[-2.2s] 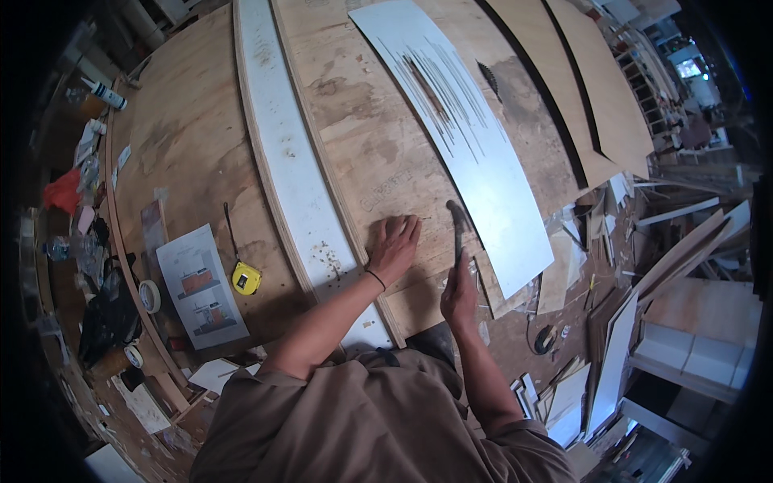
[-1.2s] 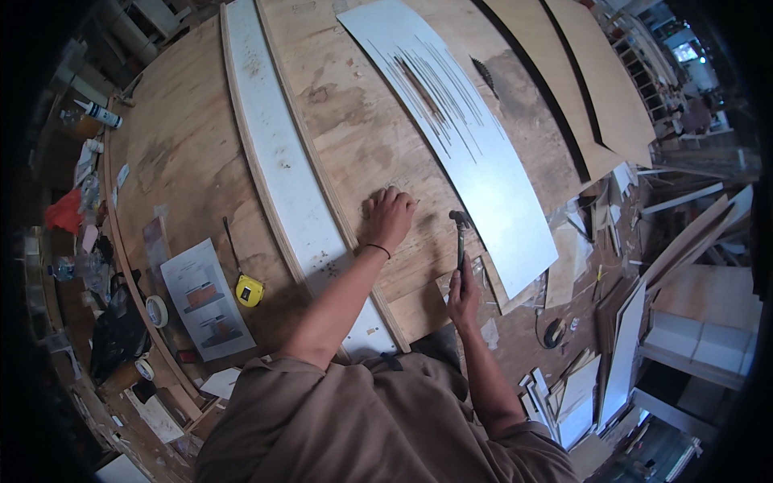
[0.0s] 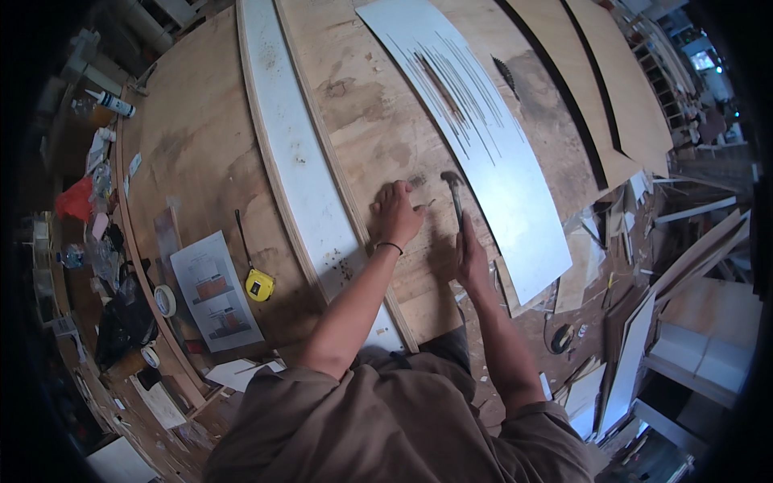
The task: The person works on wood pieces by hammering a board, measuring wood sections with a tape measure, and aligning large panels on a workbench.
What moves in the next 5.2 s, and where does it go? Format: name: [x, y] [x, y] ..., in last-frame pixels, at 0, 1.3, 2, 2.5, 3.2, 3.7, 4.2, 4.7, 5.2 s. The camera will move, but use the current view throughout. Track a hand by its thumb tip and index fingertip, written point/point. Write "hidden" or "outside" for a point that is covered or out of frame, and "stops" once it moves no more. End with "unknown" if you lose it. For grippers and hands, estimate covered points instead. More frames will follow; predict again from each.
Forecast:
claw hammer: [459, 211] [449, 232] [455, 225] [458, 228] [465, 232] [405, 240] [443, 240] [450, 248] [487, 267]
small nail: [428, 203] [424, 204] [429, 204] hidden hidden hidden [131, 200] [313, 178] [398, 172]
left hand: [422, 208]/[407, 190] [422, 208]/[406, 189] [423, 208]/[406, 188] [427, 210]/[422, 197] [409, 254]/[415, 249] [360, 268]/[362, 260] [138, 221]/[113, 168] [313, 187]/[318, 166] [398, 176]/[398, 169]
right hand: [456, 237]/[465, 211] [453, 259]/[457, 235] [457, 257]/[462, 231] [457, 258]/[466, 235] [446, 263]/[448, 252] [395, 275]/[393, 268] [423, 271]/[426, 272] [432, 277]/[435, 280] [468, 288]/[468, 289]

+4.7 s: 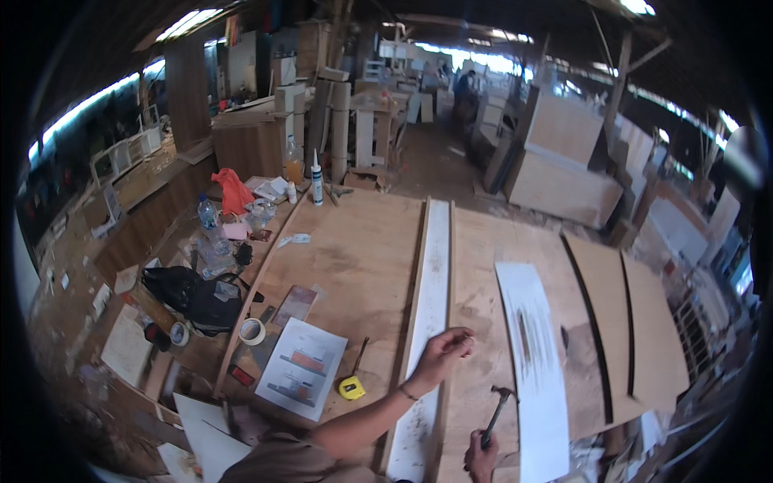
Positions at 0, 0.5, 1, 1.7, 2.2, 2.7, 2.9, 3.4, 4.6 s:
claw hammer: [494, 418] [505, 448] [491, 386] [451, 294] [437, 274] [447, 266] [450, 277] [444, 268] [448, 270]
small nail: [469, 339] [470, 375] hidden hidden hidden hidden hidden hidden hidden
left hand: [468, 342]/[472, 336] [469, 377]/[469, 374] [418, 281]/[419, 279] [423, 272]/[424, 271] [422, 276]/[419, 267] [422, 277]/[421, 266] [426, 277]/[426, 268] [426, 278]/[424, 279] [411, 279]/[402, 275]
right hand: [475, 433]/[475, 437] [487, 458]/[485, 462] [485, 408]/[490, 398] [453, 314]/[457, 301] [443, 296]/[444, 278] [449, 289]/[452, 270] [452, 297]/[455, 281] [445, 295]/[449, 275] [439, 298]/[444, 281]

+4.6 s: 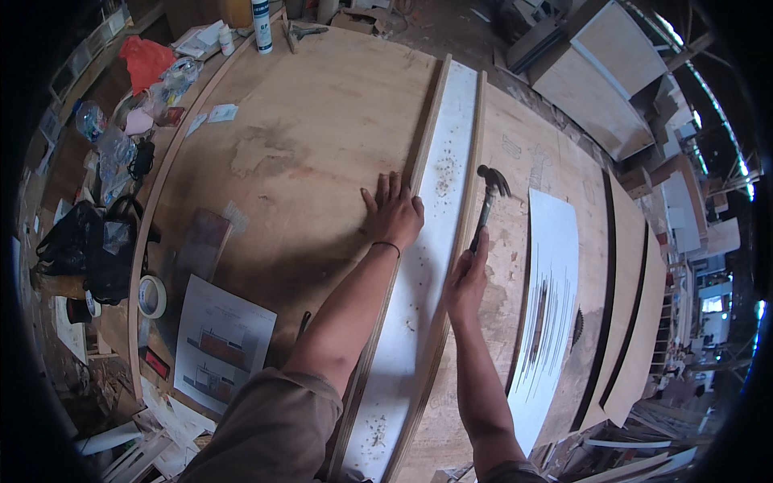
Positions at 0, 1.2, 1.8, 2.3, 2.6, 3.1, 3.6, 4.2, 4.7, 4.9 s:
claw hammer: [484, 213] [336, 365] [336, 365] [336, 365] [336, 365] [336, 365] [336, 365] hidden hidden hidden
yellow tape measure: hidden [287, 383] [329, 480] outside outside outside outside hidden hidden hidden
long white panel with cut marks: [547, 316] [547, 316] [547, 316] [540, 337] [483, 372] [457, 404] [392, 474] hidden hidden hidden
left hand: [414, 200]/[401, 185] [220, 377]/[190, 357] outside/[341, 474] outside outside outside outside unknown
right hand: [456, 254]/[471, 227] [292, 400]/[290, 369] outside/[352, 479] [488, 449]/[492, 443] [439, 464]/[433, 456] [422, 449]/[424, 438] [269, 468]/[274, 462] [114, 419]/[118, 415] unknown

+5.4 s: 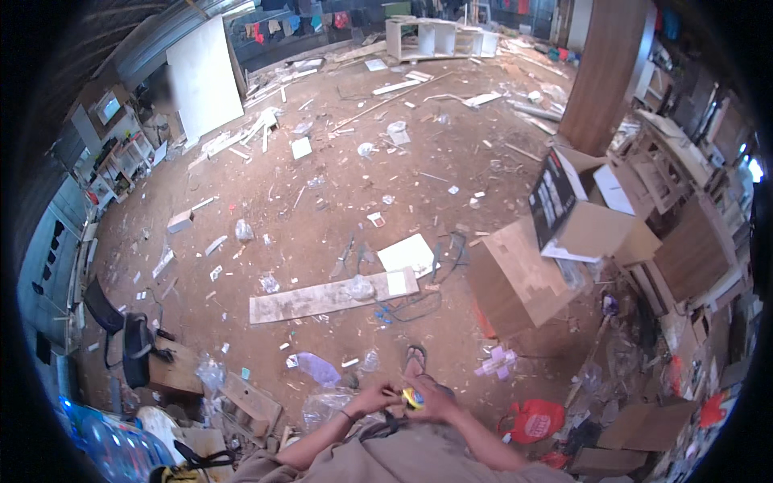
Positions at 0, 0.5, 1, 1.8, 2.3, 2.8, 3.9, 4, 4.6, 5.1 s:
yellow tape measure: [412, 397] [421, 197] [459, 138] [428, 71] [453, 54] [453, 45] [466, 52] [466, 50] [448, 53] [449, 42]
long thin white wood strip: hidden hidden hidden [413, 20] [413, 20] [413, 20] [418, 24] [418, 23] [399, 15] [373, 34]
left hand: [401, 401]/[399, 395] [319, 175]/[316, 174] [414, 96]/[414, 100] [428, 68]/[430, 71] [436, 42]/[436, 43] [416, 34]/[413, 35] [397, 32]/[392, 28] [398, 31]/[393, 28] [392, 30]/[389, 30] [375, 46]/[370, 48]
right hand: [409, 412]/[409, 381] [418, 214]/[411, 205] [462, 155]/[462, 154] [427, 68]/[430, 69] [454, 63]/[454, 63] [455, 57]/[456, 60] [464, 52]/[465, 53] [464, 49]/[464, 51] [450, 51]/[451, 53] [447, 42]/[448, 44]

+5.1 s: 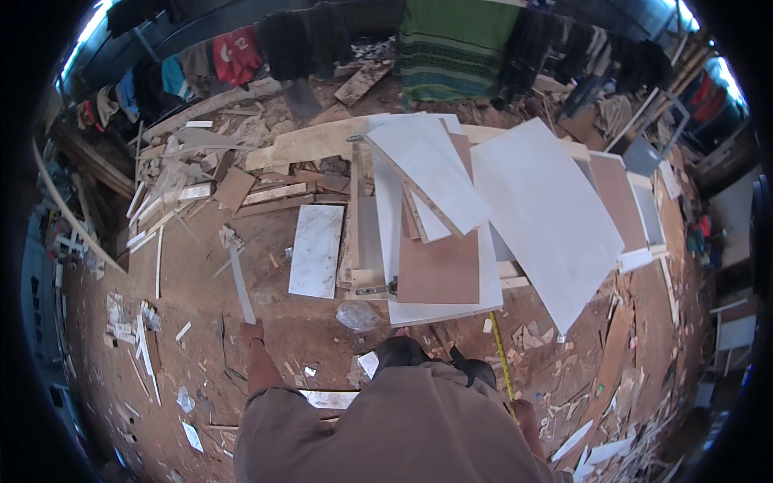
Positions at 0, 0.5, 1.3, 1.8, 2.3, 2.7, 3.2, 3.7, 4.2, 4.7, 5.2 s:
yellow tape measure: [515, 408] [490, 431] [483, 455] [519, 396] [509, 366] [509, 357] [509, 360] [514, 374] [493, 237] [501, 266] [503, 281]
long thin white wood strip: [242, 287] [246, 288] [260, 291] stops
narrow white board: [429, 217] [424, 215] [375, 247] [414, 288] [419, 290] [419, 290] [420, 288] [435, 196] [437, 198] [457, 219] [470, 231]
wider white board: [429, 171] [429, 171] [429, 171] [429, 171] [429, 171] [429, 171] [429, 171] [429, 171] [446, 166] [447, 176] [458, 182]
brown rectangular board: [438, 260] [438, 260] [438, 260] [438, 260] [438, 260] [438, 260] [438, 260] [438, 260] [438, 260] [447, 302] [449, 314]
left hand: [264, 317]/[248, 324] [404, 162]/[381, 172] [322, 208]/[338, 205] [375, 278]/[375, 279] [385, 288]/[382, 288] [394, 291]/[374, 288] [391, 287]/[372, 280] [418, 164]/[409, 158] [430, 193]/[404, 194] [454, 217]/[425, 206] [464, 225]/[430, 209]
right hand: [511, 404]/[511, 404] [486, 429]/[487, 430] [493, 450]/[491, 449] [517, 396]/[519, 392] [503, 365]/[507, 360] [504, 355]/[507, 351] [505, 358]/[508, 354] [518, 363]/[514, 363] [490, 218]/[486, 223] [503, 246]/[495, 250] [509, 261]/[501, 262]

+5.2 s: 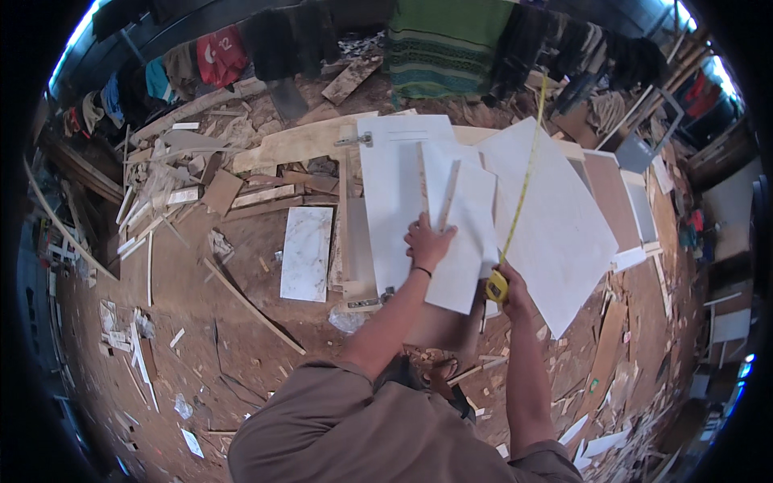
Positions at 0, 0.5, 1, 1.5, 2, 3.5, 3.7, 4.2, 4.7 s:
yellow tape measure: [496, 286] [505, 328] [531, 381] [537, 339] [524, 328] [479, 386] [472, 404] [452, 455] outside
narrow white board: [463, 238] [450, 222] [460, 248] [457, 247] [462, 248] [466, 262] stops
brown rectangular board: [443, 324] [429, 303] stops
left hand: [456, 231]/[421, 214] [466, 261]/[439, 208] [398, 258]/[431, 216] [397, 205]/[373, 185] [404, 215]/[390, 186] [358, 421]/[353, 415] [368, 439]/[363, 434] [314, 475]/[304, 466] outside
right hand: [503, 266]/[494, 267] [509, 315]/[502, 317] [535, 373]/[533, 371] [533, 336]/[536, 333] [522, 326]/[524, 324] [481, 375]/[475, 376] [472, 399]/[467, 397] [447, 454]/[444, 445] outside

